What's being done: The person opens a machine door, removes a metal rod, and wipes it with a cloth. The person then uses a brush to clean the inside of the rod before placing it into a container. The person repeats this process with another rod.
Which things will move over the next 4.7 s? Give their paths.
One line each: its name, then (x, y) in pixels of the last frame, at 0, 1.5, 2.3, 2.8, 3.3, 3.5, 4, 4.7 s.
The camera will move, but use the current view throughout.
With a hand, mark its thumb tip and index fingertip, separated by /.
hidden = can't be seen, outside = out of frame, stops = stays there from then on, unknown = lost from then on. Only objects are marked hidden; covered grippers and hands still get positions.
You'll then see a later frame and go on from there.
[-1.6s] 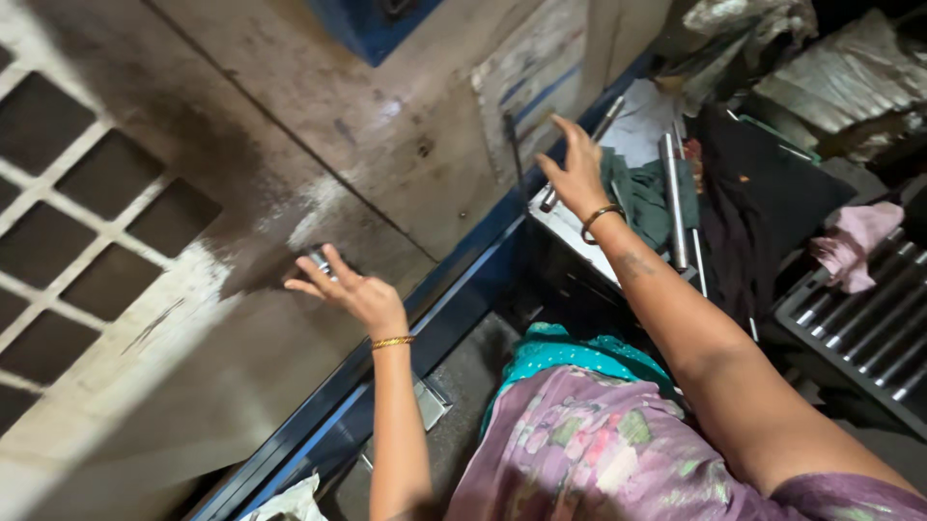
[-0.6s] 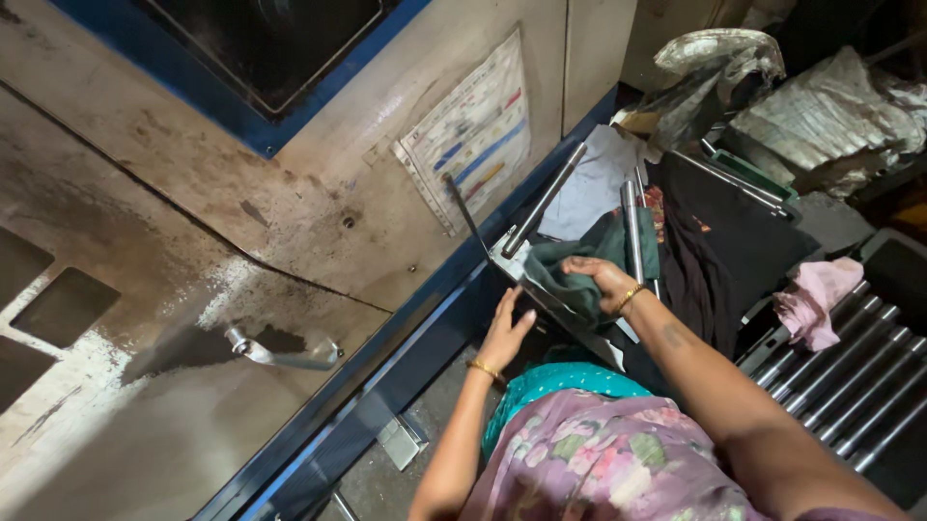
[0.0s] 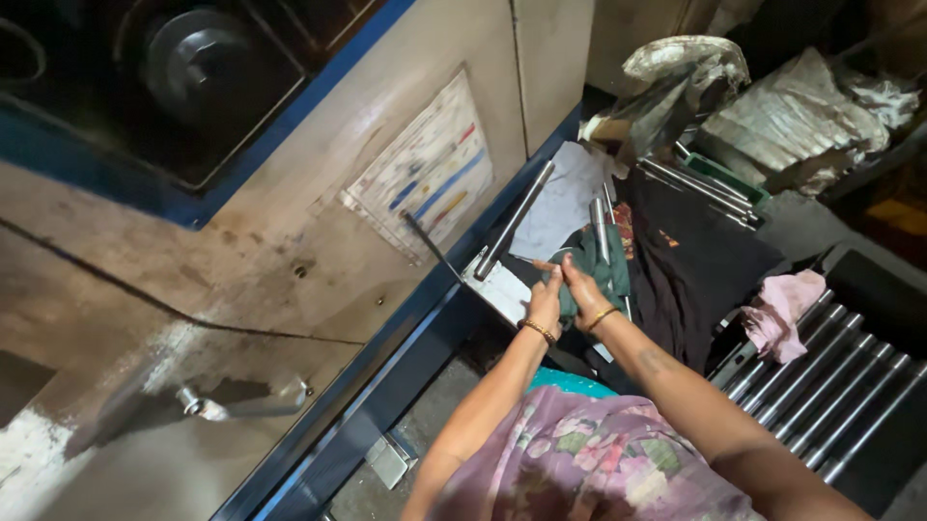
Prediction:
shiny hollow steel tube: (600, 239) (600, 270) (622, 236) (522, 273) (479, 296) (481, 294) (487, 280) (449, 279)
green cloth: (594, 272) (569, 264) (498, 288) (464, 355) (480, 378) (458, 386) (317, 421) (404, 391)
left hand: (557, 266)/(563, 269) (541, 279)/(540, 278) (454, 281)/(484, 265) (467, 311)/(485, 298) (459, 356)/(469, 354) (449, 361)/(440, 346) (286, 473)/(283, 443) (378, 372)/(392, 348)
right hand: (566, 256)/(539, 265) (593, 302)/(617, 299) (632, 313)/(634, 299) (567, 348)/(566, 332) (527, 360)/(521, 342) (525, 361)/(519, 342) (528, 363)/(523, 344) (490, 374)/(485, 360)

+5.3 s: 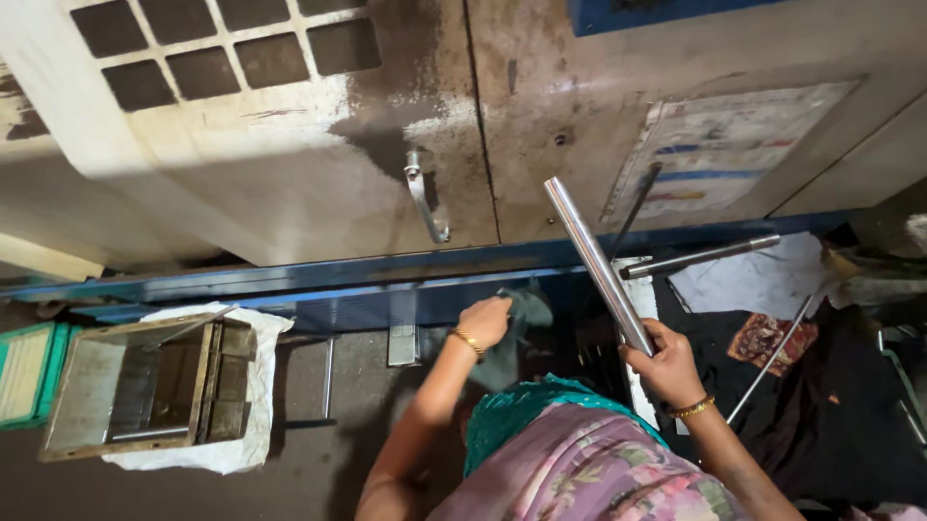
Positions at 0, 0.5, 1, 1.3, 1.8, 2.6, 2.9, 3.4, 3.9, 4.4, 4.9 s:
shiny hollow steel tube: (600, 269) (574, 262) (517, 260) (508, 280) (520, 305) (548, 329) (559, 299) (560, 277) (536, 309) (507, 278) (499, 302)
green cloth: (513, 330) (423, 315) (510, 303) (523, 297) (492, 290) (338, 305) (415, 344) (474, 335) (480, 342) (552, 367) (570, 358)
left hand: (504, 315)/(506, 313) (371, 298)/(365, 274) (524, 289)/(522, 267) (533, 290)/(531, 268) (510, 284)/(506, 264) (388, 270)/(383, 252) (427, 304)/(422, 289) (468, 314)/(470, 265) (468, 274)/(474, 276) (558, 319)/(550, 309) (578, 366)/(560, 287)
right hand: (624, 350)/(626, 331) (601, 345)/(606, 326) (564, 338)/(565, 313) (562, 349)/(563, 335) (576, 372)/(568, 348) (606, 376)/(601, 349) (606, 364)/(605, 333) (598, 354)/(605, 325) (605, 370)/(602, 336) (610, 347)/(589, 281) (586, 380)/(582, 307)

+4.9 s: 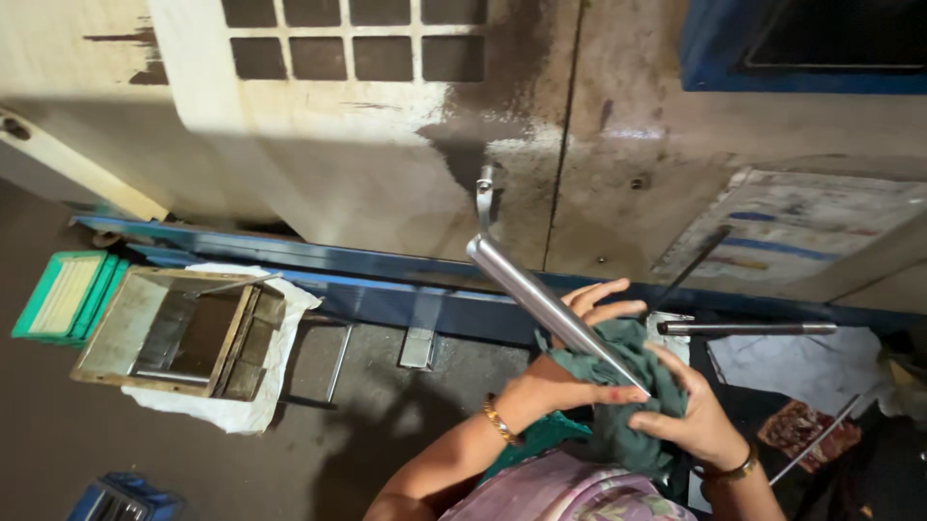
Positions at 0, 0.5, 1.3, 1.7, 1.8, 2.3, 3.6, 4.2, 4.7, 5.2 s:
shiny hollow steel tube: (559, 318) (546, 337) (572, 328) (584, 332) (585, 336) (611, 352) (617, 339) (644, 347) (683, 274) (613, 232)
green cloth: (630, 391) (613, 404) (632, 349) (622, 355) (637, 362) (641, 436) (715, 405) stops
long dark brown cloth: (865, 494) (865, 494) (865, 494) (865, 494) (865, 494) (865, 494) (850, 481) (862, 484) (917, 422) (793, 435)
left hand: (636, 401)/(631, 317) (471, 288)/(506, 301) (572, 295)/(560, 320) (566, 302)/(550, 325) (558, 306)/(544, 326) (573, 339)/(555, 343) (673, 354)/(652, 366) (708, 371)/(676, 378) (764, 302)/(726, 314) (629, 209)/(626, 246)
right hand: (631, 417)/(638, 343) (630, 423)/(622, 372) (591, 361)/(615, 316) (620, 360)/(636, 338) (626, 373)/(639, 349) (633, 445)/(624, 416) (820, 482)/(875, 501) (840, 503)/(866, 515) (848, 488)/(869, 478) (826, 485)/(833, 468)

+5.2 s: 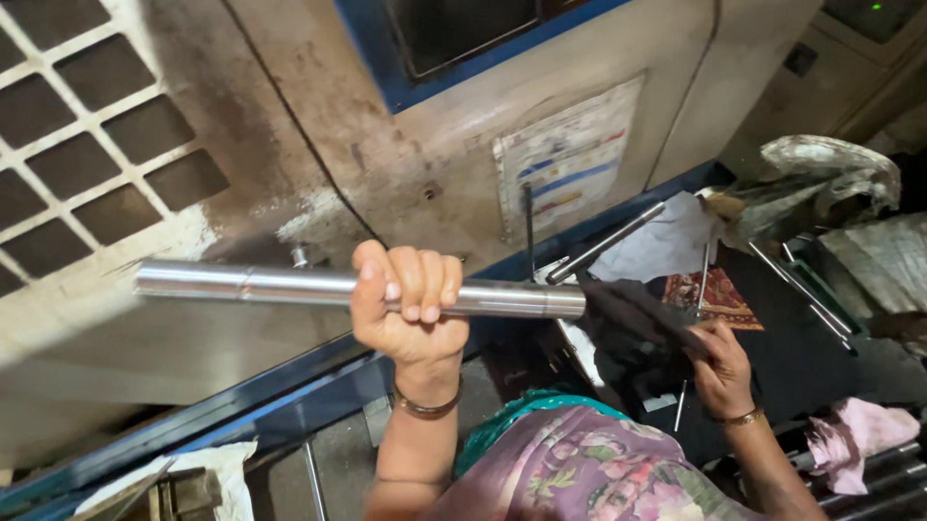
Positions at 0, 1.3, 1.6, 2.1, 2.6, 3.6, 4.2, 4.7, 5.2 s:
shiny hollow steel tube: (365, 289) (334, 377) (271, 410) (271, 431) (380, 446) (540, 344) (546, 369) (577, 367) (566, 367)
long dark brown cloth: (647, 326) (612, 375) (614, 384) (625, 360) (198, 452) (643, 251) (662, 306) (686, 326) (734, 295)
left hand: (363, 266)/(386, 292) (324, 364)/(347, 383) (234, 395)/(260, 417) (229, 414)/(254, 435) (352, 432)/(378, 443) (562, 356)/(548, 353) (575, 364)/(564, 359) (580, 370)/(574, 369) (582, 380)/(564, 369)
right hand: (691, 347)/(687, 332) (640, 391)/(623, 343) (701, 404)/(680, 370) (693, 358)/(688, 341) (626, 336)/(631, 334) (642, 267)/(606, 263) (653, 302)/(644, 303) (725, 289)/(715, 295) (776, 272)/(741, 274)

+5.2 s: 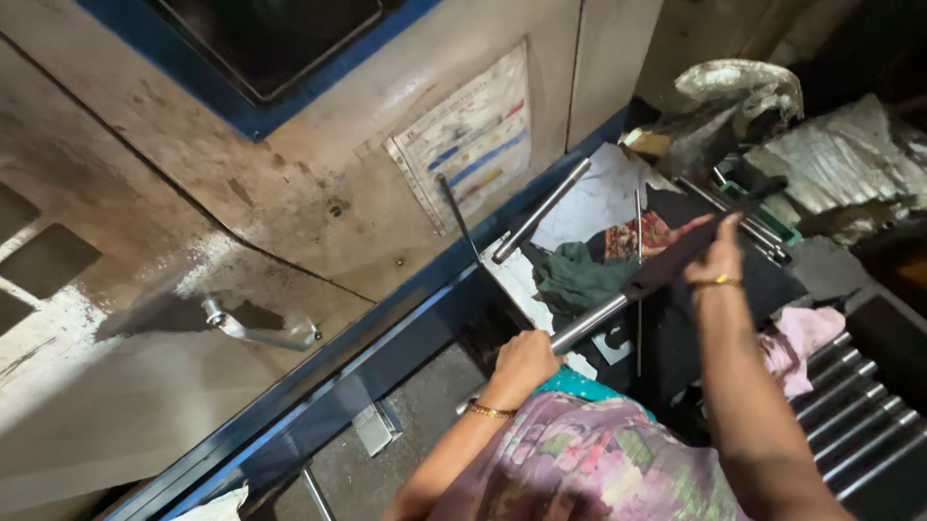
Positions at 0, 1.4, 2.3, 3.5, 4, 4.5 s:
shiny hollow steel tube: (547, 352) (498, 312) (472, 364) outside outside outside
long dark brown cloth: (698, 243) (730, 265) (676, 294) hidden hidden hidden
left hand: (566, 361)/(547, 353) (511, 320)/(490, 319) (497, 357)/(471, 356) outside outside outside
right hand: (733, 213)/(700, 223) (709, 273)/(725, 289) (565, 355)/(540, 321) outside outside outside

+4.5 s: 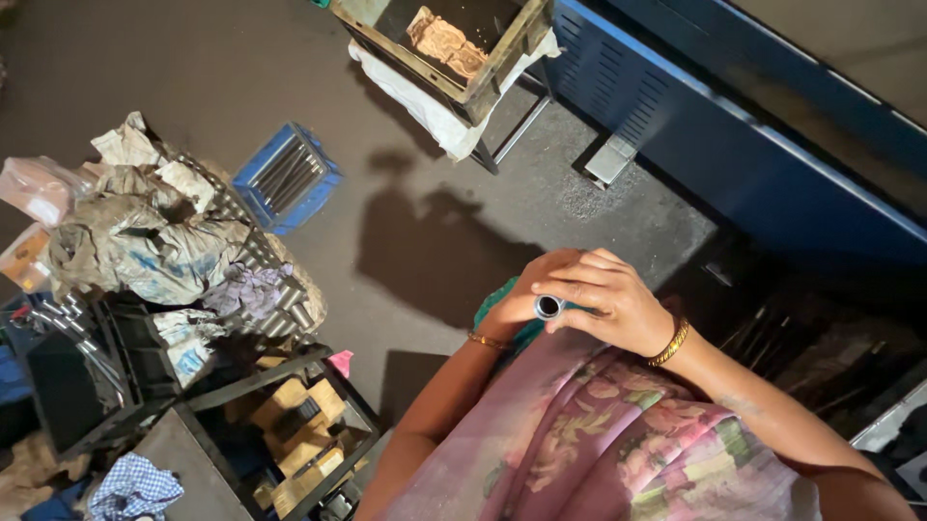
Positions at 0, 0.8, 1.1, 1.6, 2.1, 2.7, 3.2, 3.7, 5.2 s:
shiny hollow steel tube: (550, 301) (508, 247) (556, 269) (545, 260) (505, 274) (503, 281) (502, 263) (502, 253) (512, 201)
left hand: (583, 292)/(589, 267) (555, 241)/(545, 244) (597, 288)/(593, 280) (567, 260)/(550, 250) (524, 284)/(516, 266) (513, 300)/(523, 275) (512, 280)/(496, 267) (514, 263)/(500, 251) (486, 179)/(494, 159)
right hand: (554, 327)/(539, 287) (625, 270)/(620, 232) (582, 311)/(545, 240) (554, 281)/(550, 252) (553, 302)/(551, 271) (551, 316)/(558, 284) (546, 318)/(565, 285) (548, 305)/(584, 270) (552, 277)/(556, 251)

